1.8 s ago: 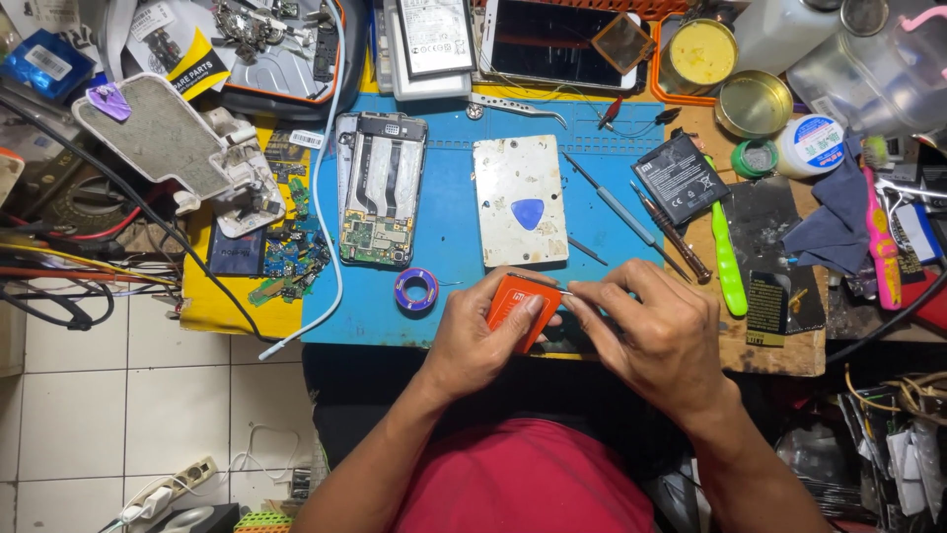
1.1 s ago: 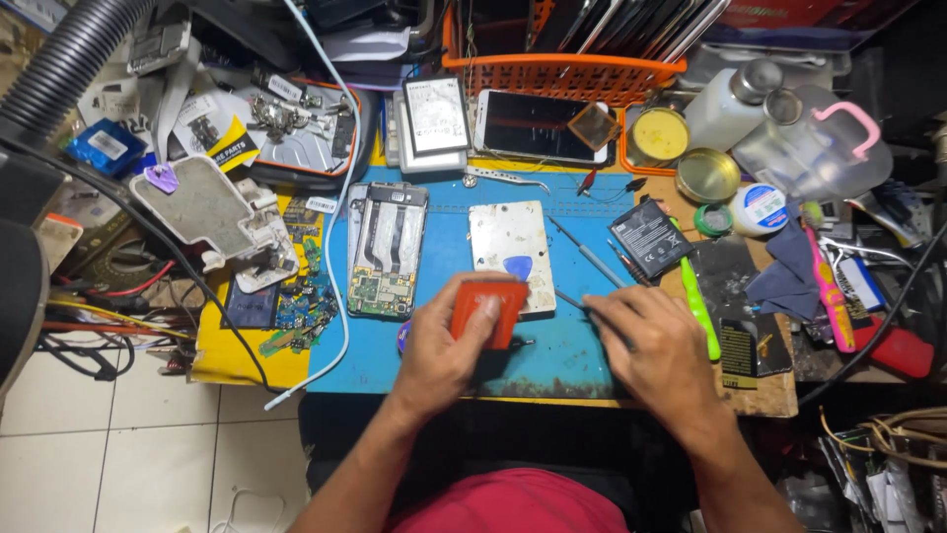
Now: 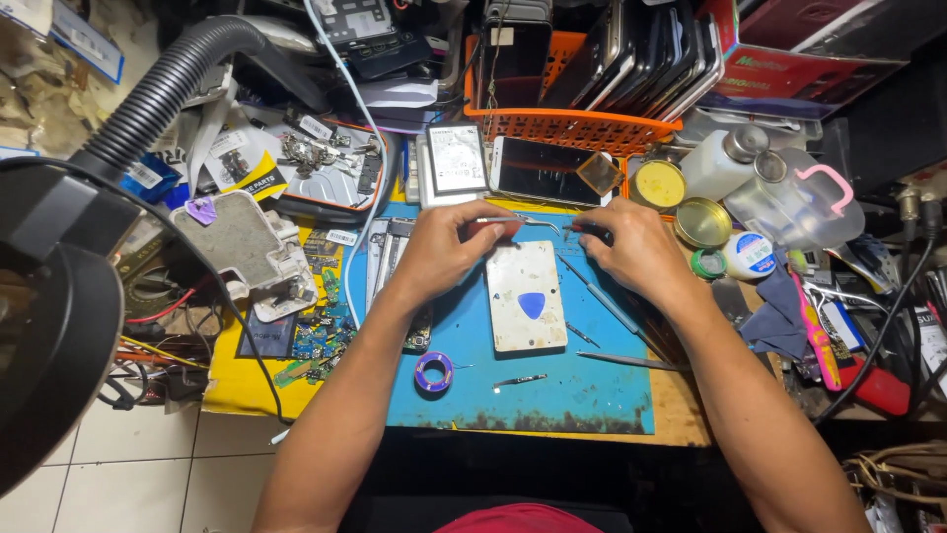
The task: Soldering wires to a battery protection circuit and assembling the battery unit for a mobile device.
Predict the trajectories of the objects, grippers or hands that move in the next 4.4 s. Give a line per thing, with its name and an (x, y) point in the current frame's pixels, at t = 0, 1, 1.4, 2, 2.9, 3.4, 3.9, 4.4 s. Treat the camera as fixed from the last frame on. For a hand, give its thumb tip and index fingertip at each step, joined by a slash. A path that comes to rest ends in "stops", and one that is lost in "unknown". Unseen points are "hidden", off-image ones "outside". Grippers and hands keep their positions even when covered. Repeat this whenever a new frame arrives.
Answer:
black alligator clip lead: (580, 228) (556, 237) (544, 208) (528, 197) (528, 219) hidden hidden hidden
red alligator clip lead: hidden (572, 218) hidden hidden (524, 189) (524, 178) (505, 187) (533, 183)
left hand: (500, 228)/(515, 213) (509, 257)/(494, 196) (480, 203)/(478, 197) (481, 202)/(485, 192) (485, 209)/(490, 200) (496, 207)/(504, 197) (500, 210)/(503, 199) (494, 196)/(498, 193)
right hand: (591, 238)/(584, 220) (565, 227)/(573, 207) (551, 192)/(563, 180) (540, 176)/(548, 165) (538, 184)/(541, 169) (523, 184)/(535, 161) (495, 193)/(508, 171) (544, 188)/(546, 173)

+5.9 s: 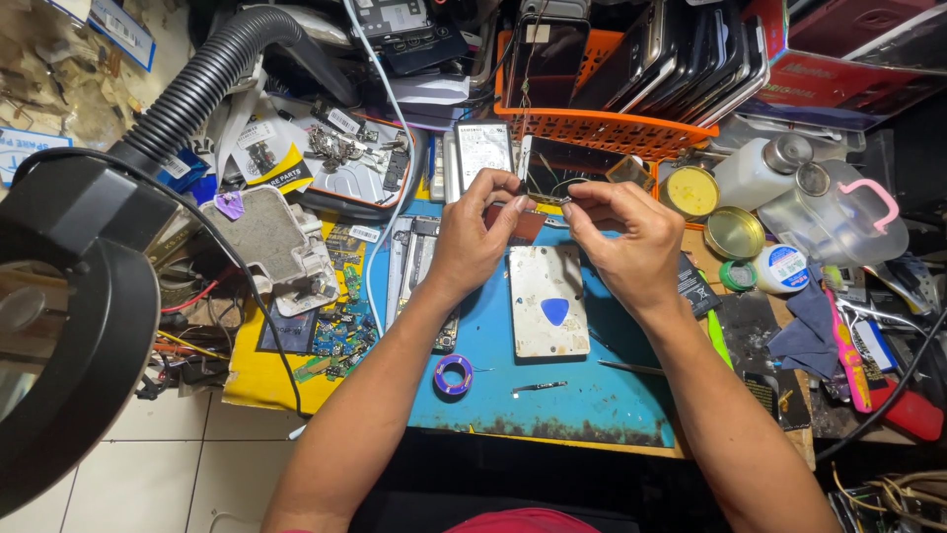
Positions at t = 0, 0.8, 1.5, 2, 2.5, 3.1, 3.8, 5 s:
red alligator clip lead: (570, 203) (562, 207) (564, 209) (565, 209) (566, 211) (564, 209) (561, 211) (628, 226)
left hand: (520, 194)/(519, 188) (522, 194)/(519, 185) (533, 200)/(534, 191) (534, 202)/(532, 191) (532, 202)/(533, 191) (529, 201)/(533, 191) (530, 202)/(532, 191) (528, 218)/(515, 192)
right hand: (568, 206)/(573, 186) (551, 208)/(551, 203) (548, 202)/(548, 204) (550, 202)/(549, 204) (551, 207)/(548, 200) (552, 205)/(548, 200) (555, 211)/(552, 206) (639, 227)/(621, 209)

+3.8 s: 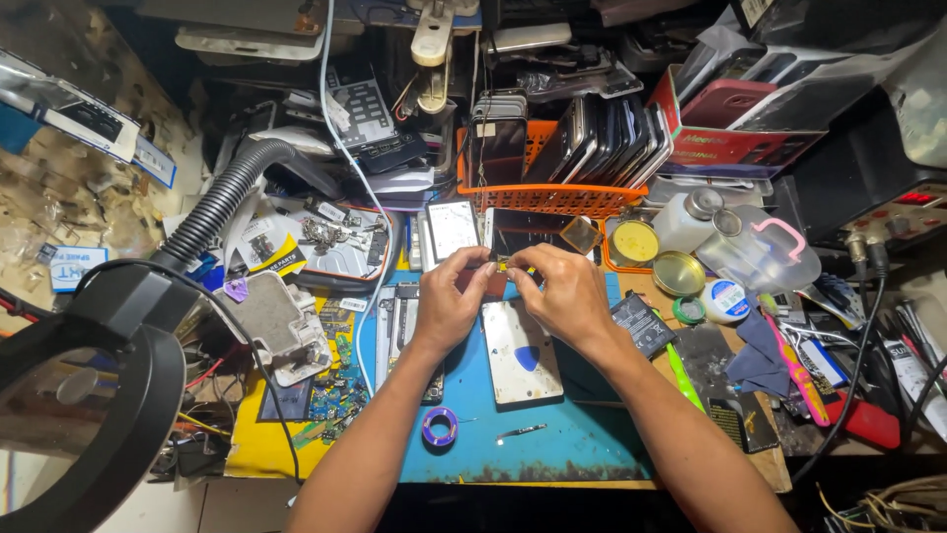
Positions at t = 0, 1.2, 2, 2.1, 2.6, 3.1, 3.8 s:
orange phone battery: (491, 283) (474, 282) (495, 447) (485, 453) (500, 461) (510, 443) (471, 435)
slim grey metal tool: (599, 403) (599, 403) (599, 403) (599, 403) (600, 406) (615, 382) (558, 424)
red alligator clip lead: (521, 269) (582, 276) stops
left hand: (492, 264)/(493, 256) (488, 279)/(475, 258) (504, 464)/(499, 402) (489, 457)/(497, 407) (497, 453)/(512, 425) (510, 432)/(522, 417) (469, 422)/(481, 408)
right hand: (514, 270)/(511, 266) (589, 277)/(571, 263) (576, 414)/(575, 383) (558, 411)/(558, 382) (595, 409)/(591, 387) (613, 387)/(602, 379) (532, 428)/(535, 423)

